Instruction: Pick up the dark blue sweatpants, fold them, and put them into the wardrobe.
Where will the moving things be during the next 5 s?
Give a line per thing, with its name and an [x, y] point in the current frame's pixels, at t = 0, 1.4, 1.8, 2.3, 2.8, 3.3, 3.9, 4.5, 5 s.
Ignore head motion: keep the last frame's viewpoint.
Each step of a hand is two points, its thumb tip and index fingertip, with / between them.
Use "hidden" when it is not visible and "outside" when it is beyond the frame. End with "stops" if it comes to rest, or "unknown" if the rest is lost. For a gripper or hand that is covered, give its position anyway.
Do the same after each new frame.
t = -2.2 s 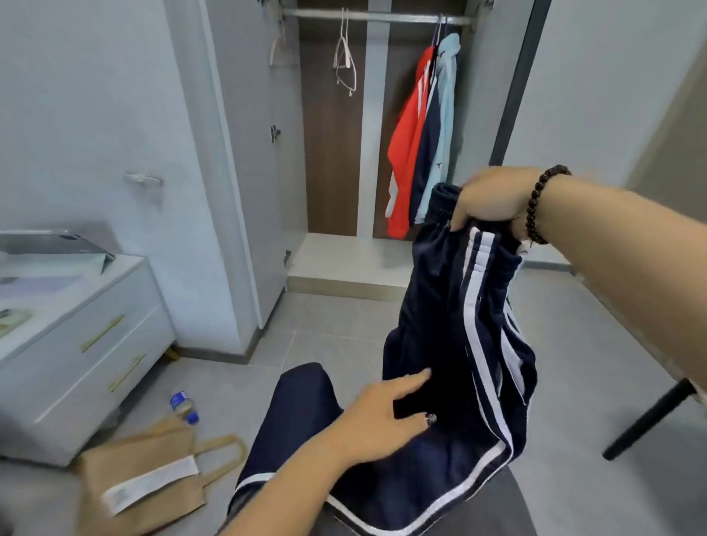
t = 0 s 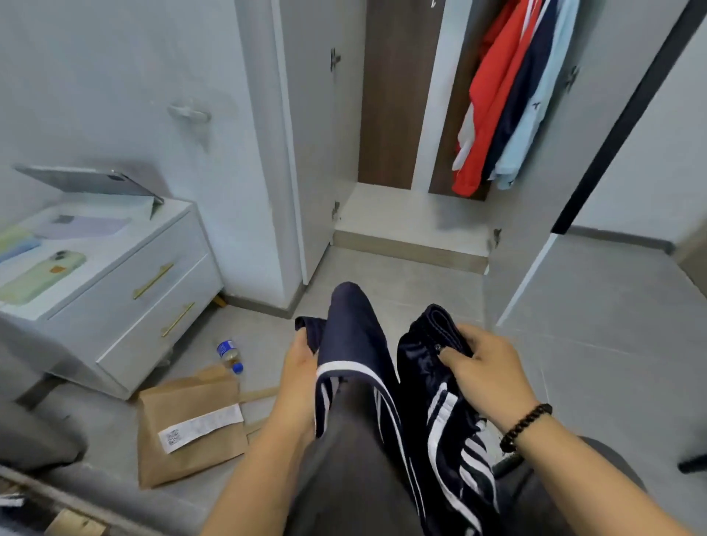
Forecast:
dark blue sweatpants with white stripes: [403, 409] outside outside [525, 492] [423, 224] [468, 385] [447, 480] [476, 472] [384, 437]
left hand: [321, 324]/[338, 324] [493, 467]/[529, 497] [537, 458]/[553, 499] [541, 498]/[500, 408] [454, 318]/[344, 235] [470, 473]/[543, 411] [369, 415]/[367, 399] [316, 449]/[331, 449] unknown
right hand: [443, 351]/[427, 345] [567, 487]/[542, 471] [551, 533]/[541, 481] [535, 402]/[536, 372] [484, 133]/[494, 100] outside [528, 412]/[532, 372] [362, 422]/[372, 377] [363, 433]/[390, 387]

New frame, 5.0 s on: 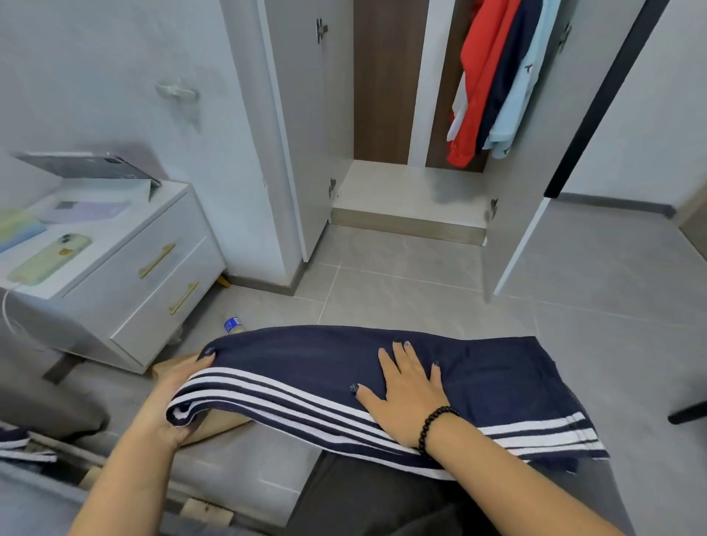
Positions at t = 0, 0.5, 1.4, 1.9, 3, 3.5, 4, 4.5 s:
dark blue sweatpants with white stripes: [376, 387] [390, 394] [437, 386] [460, 394] [444, 407] [462, 402] [470, 402] [440, 331]
right hand: [356, 383]/[381, 344] [357, 394]/[385, 348] [531, 407]/[541, 437] [538, 411]/[545, 400] [401, 313]/[394, 313] [488, 372]/[516, 341] [515, 389]/[528, 395] [478, 325]/[464, 322]

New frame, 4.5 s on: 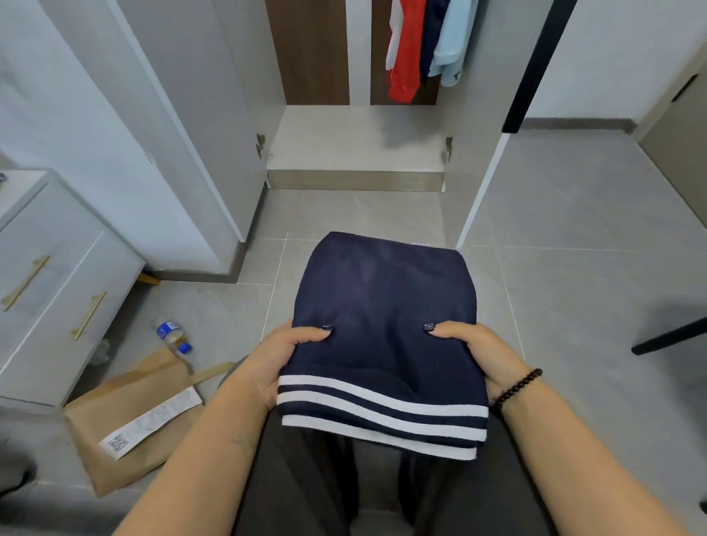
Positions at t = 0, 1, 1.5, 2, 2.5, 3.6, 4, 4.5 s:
dark blue sweatpants with white stripes: [382, 343] [350, 10] outside outside outside outside outside outside
left hand: [337, 340]/[338, 321] outside outside unknown
right hand: [426, 333]/[412, 322] [401, 16]/[399, 18] outside outside unknown

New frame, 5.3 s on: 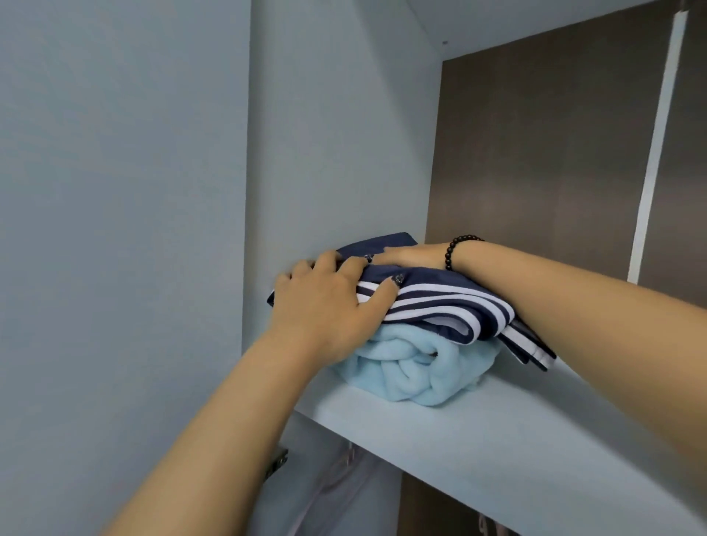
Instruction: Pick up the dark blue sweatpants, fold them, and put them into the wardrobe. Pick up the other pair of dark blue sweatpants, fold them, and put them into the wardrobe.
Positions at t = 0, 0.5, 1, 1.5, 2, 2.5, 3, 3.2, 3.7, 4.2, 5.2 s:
dark blue sweatpants with white stripes: [420, 293] [553, 338] hidden hidden hidden hidden hidden hidden hidden hidden hidden
left hand: [391, 280]/[368, 260] [381, 291]/[358, 259] [374, 324]/[335, 268] [39, 478]/[89, 320] unknown
right hand: [373, 272]/[366, 265] [375, 262]/[383, 260] [413, 300]/[457, 306] [332, 461]/[355, 356] unknown

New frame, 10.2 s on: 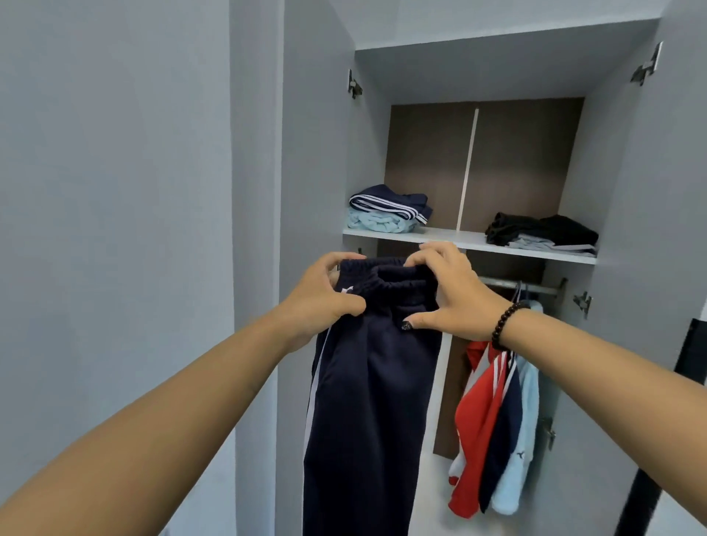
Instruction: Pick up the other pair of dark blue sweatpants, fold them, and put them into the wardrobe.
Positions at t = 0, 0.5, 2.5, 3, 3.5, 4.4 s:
dark blue sweatpants with white stripes and piping: [370, 403] [342, 516] outside outside outside hidden
left hand: [357, 310]/[367, 264] [339, 436]/[346, 414] outside outside outside unknown
right hand: [402, 325]/[403, 273] [384, 430]/[396, 433] unknown

